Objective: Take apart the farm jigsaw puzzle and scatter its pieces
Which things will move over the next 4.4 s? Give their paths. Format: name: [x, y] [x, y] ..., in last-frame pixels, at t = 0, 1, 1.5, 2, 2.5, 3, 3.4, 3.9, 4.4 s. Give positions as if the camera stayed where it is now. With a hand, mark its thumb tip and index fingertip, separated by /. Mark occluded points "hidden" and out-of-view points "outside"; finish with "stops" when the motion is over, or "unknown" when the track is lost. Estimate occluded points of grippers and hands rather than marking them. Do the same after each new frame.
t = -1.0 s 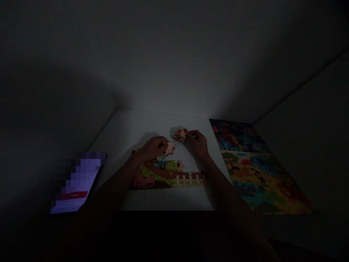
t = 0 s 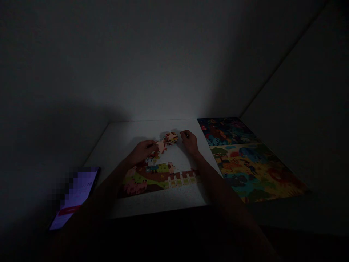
pale peach puzzle piece: [161, 146] [171, 135] stops
left hand: [158, 146]/[158, 151] [169, 135]/[166, 136] [143, 154]/[142, 149] [135, 167]/[131, 158] [130, 167]/[128, 159] [130, 191]/[117, 181] [130, 191]/[120, 181] [129, 191]/[121, 181] [130, 190]/[121, 185]
right hand: [181, 132]/[180, 135] [181, 133]/[180, 136] [180, 136]/[180, 139] [189, 166]/[192, 163] [188, 172]/[198, 170] [187, 174]/[198, 174] [188, 176]/[199, 173] [195, 177]/[200, 171] [197, 170]/[200, 165]

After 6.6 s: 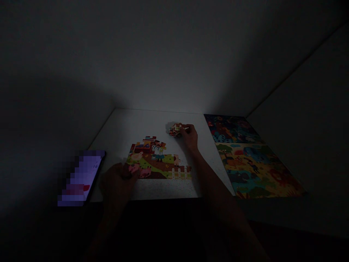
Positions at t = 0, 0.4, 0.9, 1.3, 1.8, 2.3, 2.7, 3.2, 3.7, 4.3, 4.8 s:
pink pig corner puzzle piece: [134, 170] [134, 171] [141, 163] [174, 129] [179, 127] stops
left hand: [136, 170]/[126, 169] [133, 171]/[125, 169] [139, 162]/[138, 157] [171, 128]/[173, 123] [179, 123]/[181, 120] [174, 122]/[175, 121] [159, 138]/[160, 137] [159, 141]/[158, 142] stops
right hand: [181, 127]/[183, 127] [184, 125]/[183, 127] [192, 125]/[190, 126] [191, 125]/[189, 127] [191, 126]/[188, 127] [190, 126]/[187, 127] [190, 126]/[188, 128] [185, 164]/[186, 157] [181, 179]/[184, 164] [182, 176]/[183, 166] [183, 176]/[182, 167]

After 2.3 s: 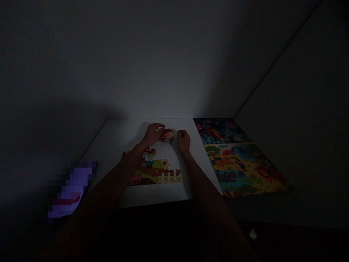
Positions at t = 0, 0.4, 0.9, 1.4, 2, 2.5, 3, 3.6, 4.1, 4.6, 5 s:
white fence edge puzzle piece: [174, 176] [174, 176] [174, 176] [174, 176] [173, 175] [173, 175] [172, 175] [170, 175] [170, 172] [168, 140] [172, 129]
left hand: [163, 128]/[165, 127] [149, 145]/[151, 144] [149, 148]/[149, 149] [150, 147]/[149, 149] [150, 147]/[149, 149] [150, 146]/[149, 149] [150, 146]/[149, 149] [150, 146]/[148, 149] [150, 144]/[148, 149] [149, 142]/[147, 149] [146, 139]/[146, 147]
right hand: [179, 131]/[177, 133] [179, 131]/[177, 133] [175, 169]/[176, 161] [172, 183]/[174, 168] [172, 181]/[173, 170] [173, 181]/[172, 171] [173, 181]/[171, 174] [172, 183]/[169, 176] [170, 176]/[167, 170] [169, 137]/[173, 137] [172, 127]/[177, 128]

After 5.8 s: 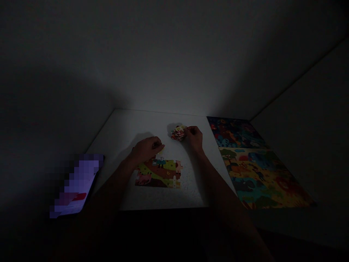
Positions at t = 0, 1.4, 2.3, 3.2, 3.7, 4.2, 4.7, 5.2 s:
yellow and orange farmer puzzle piece: [160, 151] [169, 138] [181, 130] stops
barn roof puzzle piece: hidden hidden [149, 142] hidden hidden [155, 139] [155, 138] [158, 142]
left hand: [163, 146]/[159, 147] [170, 137]/[170, 135] [179, 126]/[180, 125] [156, 140]/[155, 141] [157, 140]/[155, 140] [158, 137]/[156, 142] [159, 136]/[157, 143] [162, 140]/[157, 146]
right hand: [185, 128]/[187, 130] [186, 128]/[187, 129] [189, 127]/[187, 129] [191, 127]/[189, 129] [163, 157]/[165, 157] [171, 170]/[170, 162] [176, 173]/[172, 163] [175, 174]/[172, 165]

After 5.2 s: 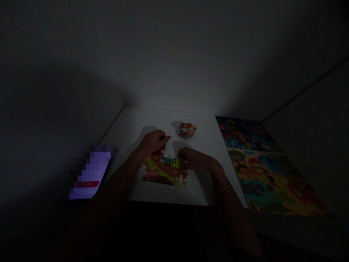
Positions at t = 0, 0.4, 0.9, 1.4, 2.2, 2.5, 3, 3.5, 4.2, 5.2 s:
barn roof puzzle piece: [166, 138] [166, 137] [167, 138] [166, 136] [185, 122] [187, 123] [186, 126] stops
green and peach puzzle piece: [178, 163] [179, 161] [179, 160] [179, 160] [179, 158] [178, 159] [178, 159] [180, 157] [180, 156] [195, 124]
left hand: [170, 137]/[164, 142] [169, 135]/[164, 140] [172, 137]/[167, 141] [169, 136]/[165, 140] [188, 121]/[186, 124] [191, 122]/[190, 124] [178, 123]/[179, 123] [170, 137]/[170, 139] stops
right hand: [182, 170]/[179, 161] [182, 169]/[179, 160] [182, 167]/[177, 160] [182, 167]/[177, 159] [183, 165]/[177, 159] [183, 165]/[177, 159] [182, 164]/[176, 160] [181, 159]/[174, 157] [181, 156]/[175, 154] [197, 123]/[200, 122]

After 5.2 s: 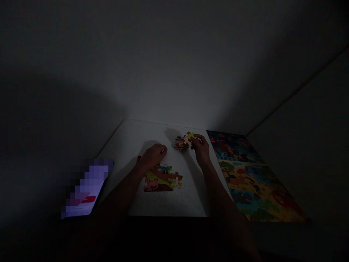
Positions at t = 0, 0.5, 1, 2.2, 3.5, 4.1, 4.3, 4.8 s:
red barn puzzle piece: [157, 160] [157, 160] [155, 158] [156, 159] [159, 153] [180, 138] [183, 136] [184, 139]
left hand: [165, 150]/[166, 151] [161, 147]/[160, 150] [156, 163]/[157, 155] [155, 164]/[156, 156] [164, 151]/[161, 153] [182, 134]/[179, 134] [186, 130]/[185, 132] [185, 135]/[186, 135]
right hand: [191, 137]/[194, 136] [186, 136]/[188, 135] [190, 138]/[188, 137] [170, 170]/[167, 165] stops

